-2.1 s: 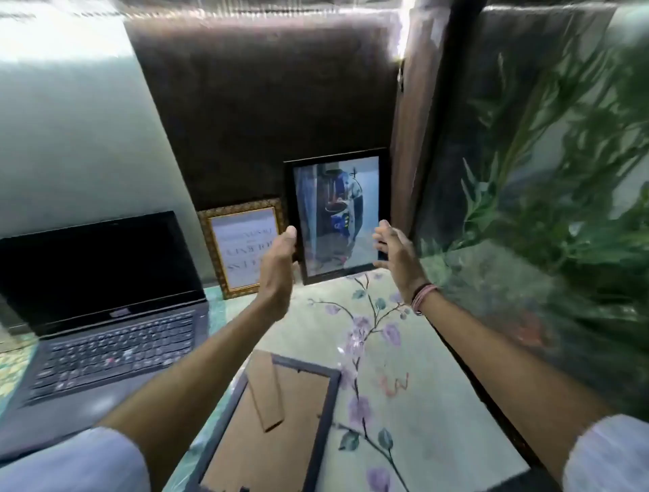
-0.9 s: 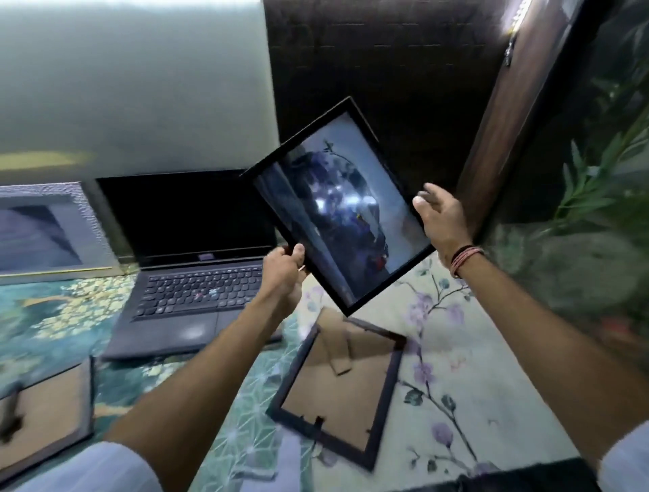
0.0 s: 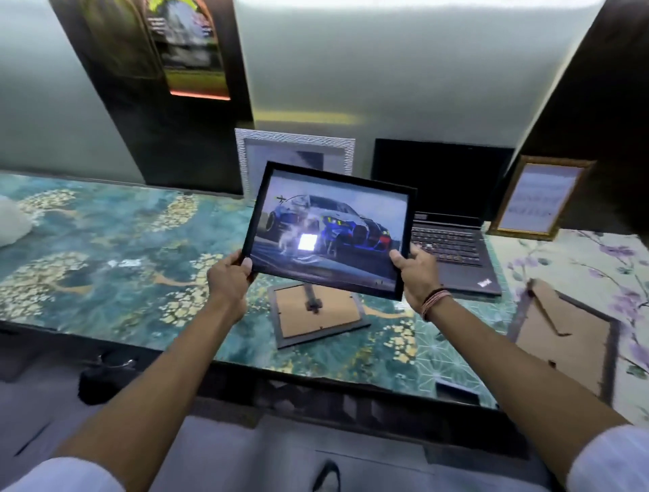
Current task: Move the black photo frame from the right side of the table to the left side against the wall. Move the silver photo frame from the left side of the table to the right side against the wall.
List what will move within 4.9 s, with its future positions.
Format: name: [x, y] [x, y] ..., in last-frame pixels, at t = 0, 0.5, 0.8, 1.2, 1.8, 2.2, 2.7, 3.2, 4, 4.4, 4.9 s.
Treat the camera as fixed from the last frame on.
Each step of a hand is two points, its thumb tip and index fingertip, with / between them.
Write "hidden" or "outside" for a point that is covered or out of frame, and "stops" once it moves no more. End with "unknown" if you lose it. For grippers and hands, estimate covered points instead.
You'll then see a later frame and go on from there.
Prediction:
black photo frame with car picture: [330, 230] [294, 240] [296, 248] [291, 242] stops
silver textured photo frame: [295, 160] [295, 160] [295, 160] [296, 172] [280, 159] [301, 148] [439, 183] [630, 222] [648, 193] [633, 189] outside
left hand: [249, 265]/[251, 257] [224, 256]/[226, 253] [230, 253]/[228, 260] [247, 202]/[237, 193] [260, 197]/[262, 190] [270, 210]/[275, 204] [388, 221]/[394, 209] [559, 228]/[572, 219] [588, 201]/[592, 190] [551, 207]/[557, 190] [567, 213]/[587, 208]
right hand: [390, 257]/[385, 247] [338, 247]/[344, 256] [337, 248]/[342, 254] [340, 188]/[357, 182] [332, 160]/[328, 160] [358, 194]/[356, 193] [519, 249]/[536, 240] outside outside outside [637, 236]/[641, 225]

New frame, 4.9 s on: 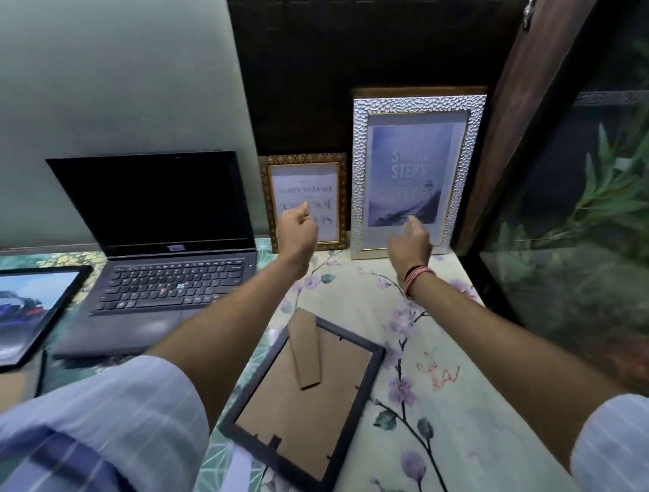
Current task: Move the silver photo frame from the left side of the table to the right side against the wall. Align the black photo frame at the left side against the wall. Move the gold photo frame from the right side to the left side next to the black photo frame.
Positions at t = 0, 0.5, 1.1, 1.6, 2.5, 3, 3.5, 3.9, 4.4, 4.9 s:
black photo frame with car picture: [20, 311] [20, 311] [21, 313] [27, 259] [52, 206] [32, 210] [30, 216] stops
left hand: [311, 223]/[321, 215] outside outside outside outside outside outside [104, 331]/[114, 303] [331, 249]/[331, 239] [360, 227]/[350, 207]
right hand: [394, 238]/[406, 222] [68, 304]/[84, 296] [34, 310]/[56, 309] [40, 261]/[57, 264] [53, 237]/[90, 208] [45, 246]/[84, 215] [41, 308]/[76, 283] [171, 300]/[199, 284] [394, 225]/[402, 222] [440, 213]/[447, 207]

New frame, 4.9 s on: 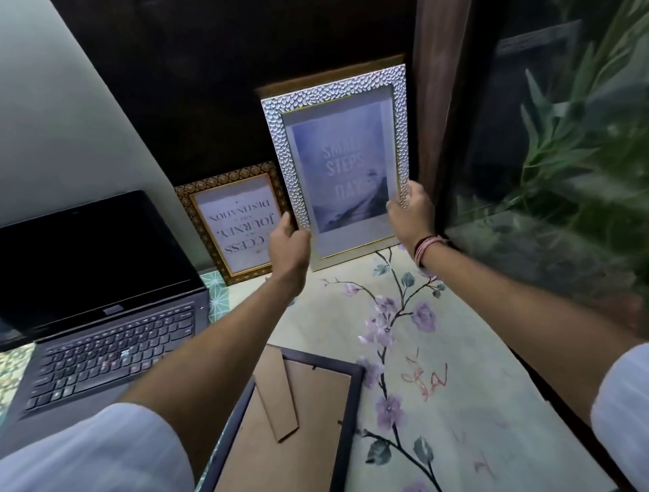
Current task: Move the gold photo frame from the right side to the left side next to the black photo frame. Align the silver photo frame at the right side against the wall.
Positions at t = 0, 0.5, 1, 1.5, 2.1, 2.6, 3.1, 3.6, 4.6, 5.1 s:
gold photo frame with Success quote: [239, 221] [246, 225] [211, 238] [32, 322] outside outside outside outside hidden hidden
left hand: [307, 239]/[294, 218] [210, 250]/[199, 245] [195, 298]/[195, 287] outside outside outside outside outside [100, 323]/[110, 309] [299, 240]/[283, 226]
right hand: [389, 203]/[397, 193] [310, 263]/[313, 254] [260, 281]/[260, 286] [46, 302]/[32, 294] outside outside outside outside [145, 294]/[152, 296] [391, 200]/[393, 198]

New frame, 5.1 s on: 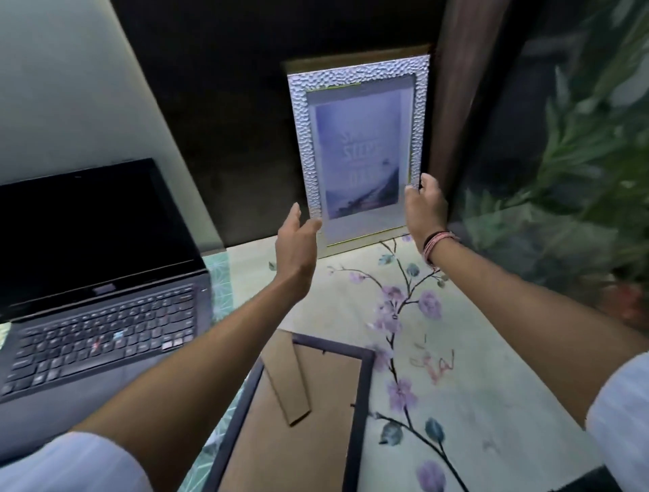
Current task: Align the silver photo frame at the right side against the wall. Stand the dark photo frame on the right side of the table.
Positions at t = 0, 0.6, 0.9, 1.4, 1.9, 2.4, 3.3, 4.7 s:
silver textured photo frame: [361, 157] [338, 154] [283, 162] [279, 166] [285, 173] stops
dark photo frame with Stay Focused quote: [294, 421] [294, 421] [294, 421] [294, 421] [294, 421] [301, 430] [309, 359] [303, 335]
left hand: [317, 221]/[297, 208] [307, 222]/[298, 198] [258, 229]/[232, 205] [256, 243]/[221, 210] [260, 276]/[264, 259] [233, 413]/[236, 432] [240, 355]/[252, 361] [223, 334]/[274, 336]
right hand: [408, 188]/[407, 187] [392, 195]/[380, 181] [346, 200]/[337, 186] [336, 208]/[333, 187] [340, 252]/[339, 241] [384, 415]/[370, 383] [370, 376]/[357, 359] [355, 368]/[354, 348]

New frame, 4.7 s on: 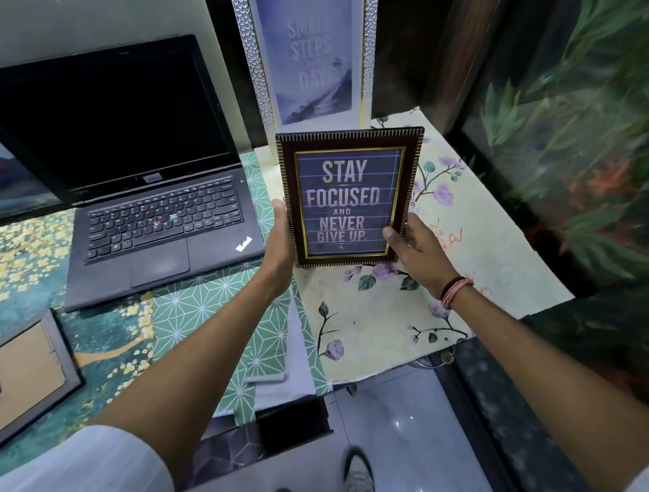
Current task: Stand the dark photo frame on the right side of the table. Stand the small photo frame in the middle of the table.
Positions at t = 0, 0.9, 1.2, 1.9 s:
dark photo frame with Stay Focused quote: [347, 197] [312, 223] stops
small gray photo frame: [25, 373] [25, 373] [39, 373] [25, 353]
left hand: [277, 200]/[318, 204] outside outside outside
right hand: [385, 228]/[383, 218] [96, 353]/[104, 339] [62, 365]/[65, 374] [16, 330]/[11, 345]

